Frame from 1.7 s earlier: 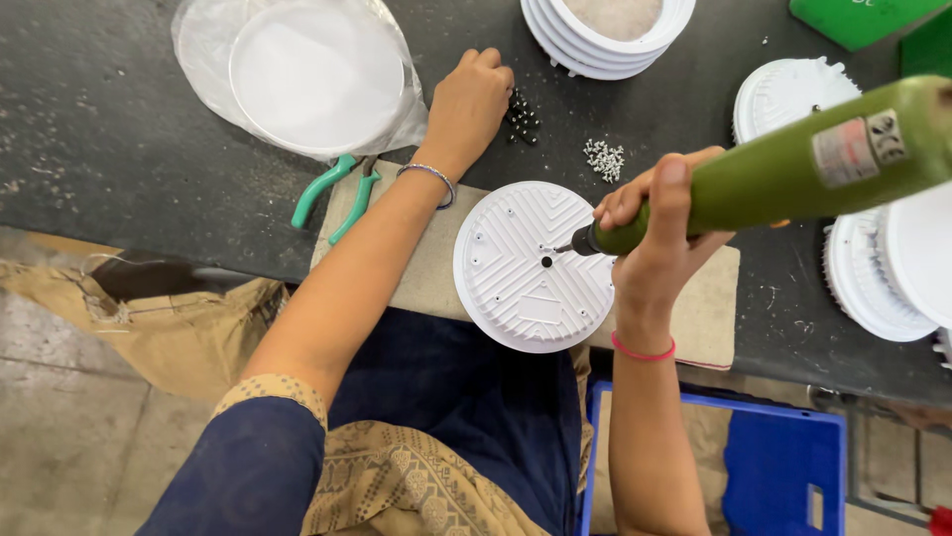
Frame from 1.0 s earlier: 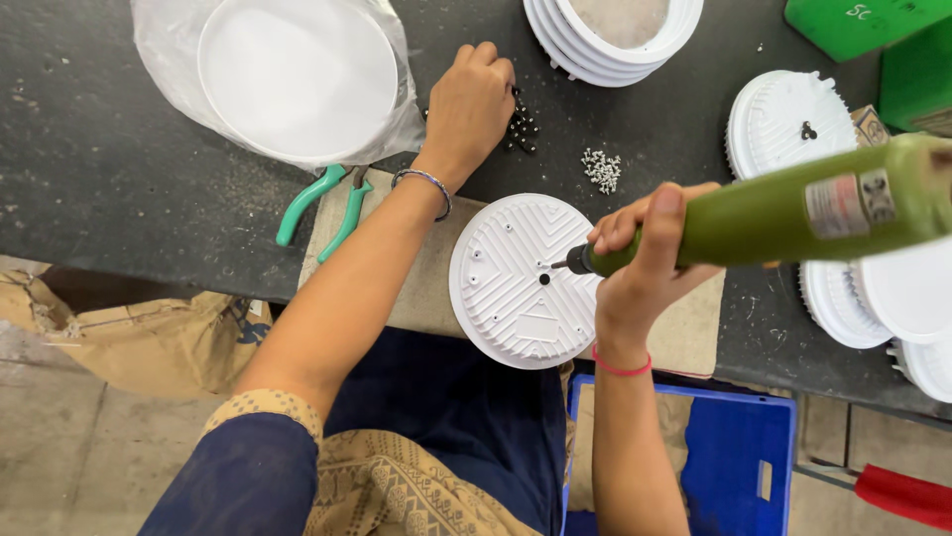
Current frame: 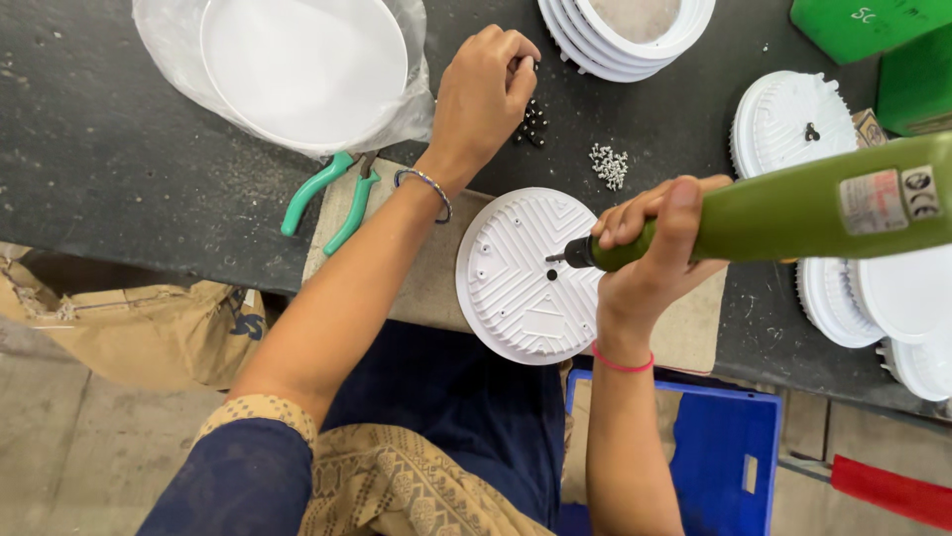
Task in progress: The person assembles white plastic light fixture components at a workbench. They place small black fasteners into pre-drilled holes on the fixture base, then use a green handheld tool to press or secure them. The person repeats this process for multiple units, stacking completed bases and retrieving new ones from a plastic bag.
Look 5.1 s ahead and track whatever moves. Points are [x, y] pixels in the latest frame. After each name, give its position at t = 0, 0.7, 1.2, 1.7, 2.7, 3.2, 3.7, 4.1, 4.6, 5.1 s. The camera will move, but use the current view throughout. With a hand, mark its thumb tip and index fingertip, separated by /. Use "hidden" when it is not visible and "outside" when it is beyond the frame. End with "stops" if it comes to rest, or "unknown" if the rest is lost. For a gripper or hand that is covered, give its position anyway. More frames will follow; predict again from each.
green electric screwdriver: [773, 216] [862, 266] [951, 434] [933, 454] [920, 349] [839, 283] [833, 270] [846, 296] [842, 283] [811, 271]
small black fastener: [534, 64] [558, 140] [558, 253] [563, 262] [565, 267] [561, 266] stops
left hand: [526, 64]/[526, 61] [542, 130]/[548, 122] [547, 254]/[546, 245] [538, 253]/[545, 252] [517, 284]/[556, 254] [517, 280]/[555, 248] [520, 279]/[554, 248] [520, 279]/[553, 246] [508, 270]/[549, 218] [508, 272]/[549, 217]
right hand: [686, 182]/[659, 216] [714, 185]/[704, 199] [851, 314]/[826, 329] [824, 336]/[801, 354] [750, 229]/[733, 250] [705, 192]/[697, 215] [690, 190]/[686, 214] [717, 202]/[708, 220] [711, 191]/[700, 214] [689, 194]/[682, 215]

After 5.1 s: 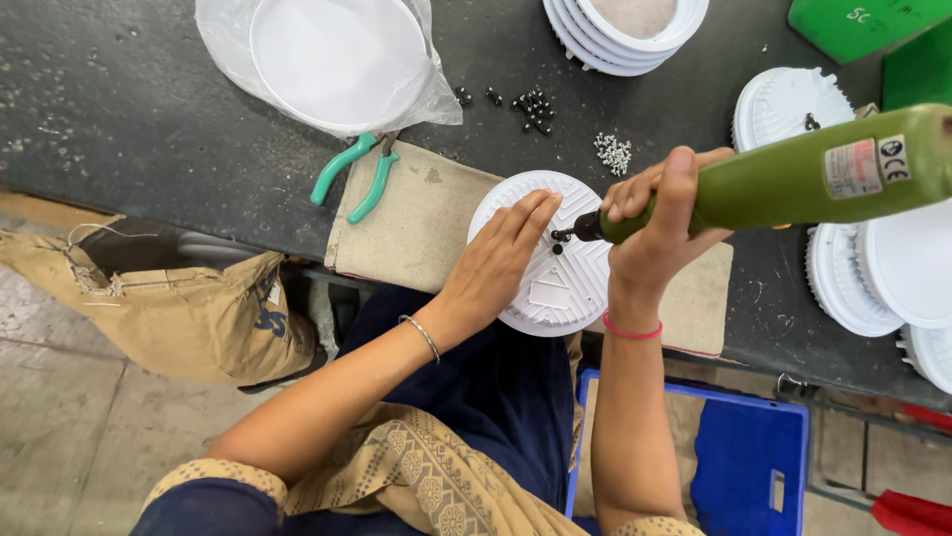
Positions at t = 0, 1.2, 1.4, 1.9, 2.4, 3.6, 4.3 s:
green electric screwdriver: [773, 183] [774, 177] [819, 191] outside stops
white ribbed round fixture base: [546, 253] [544, 253] [547, 255] [538, 250] [514, 224] [557, 238] [557, 238]
left hand: [516, 249]/[554, 192] [508, 247]/[556, 185] [511, 238]/[547, 180] [466, 319]/[483, 306] [434, 313]/[446, 297] [404, 138]/[409, 104] [282, 91]/[271, 73]
right hand: [679, 154]/[675, 176] [663, 140]/[660, 169] [677, 127]/[672, 151] [651, 209]/[628, 214] [683, 232]/[640, 235] [663, 256]/[655, 251] [659, 263]/[654, 257]

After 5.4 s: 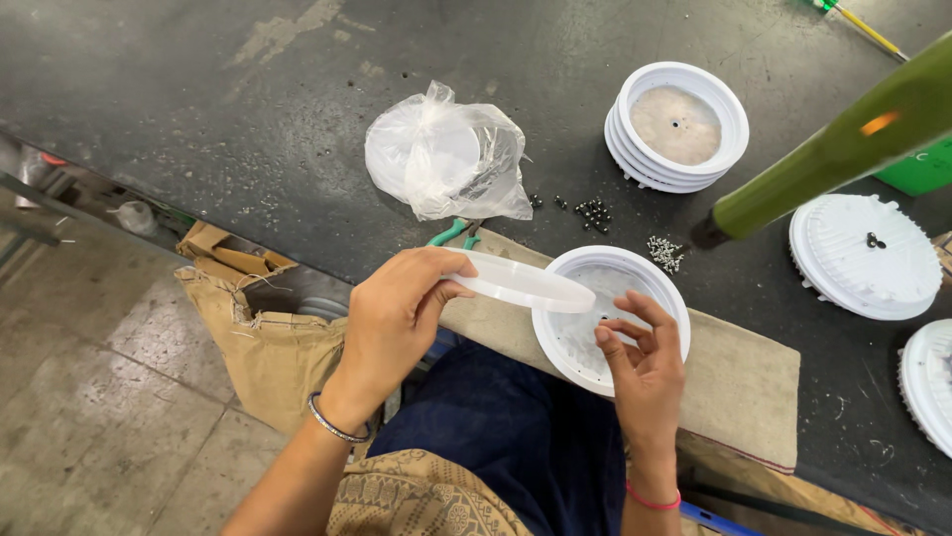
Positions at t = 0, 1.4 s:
translucent white diffuser disc: [515, 280] [597, 345]
left hand: [459, 286]/[460, 268] [501, 312]/[506, 288]
right hand: [598, 332]/[631, 296] [645, 392]/[654, 379]

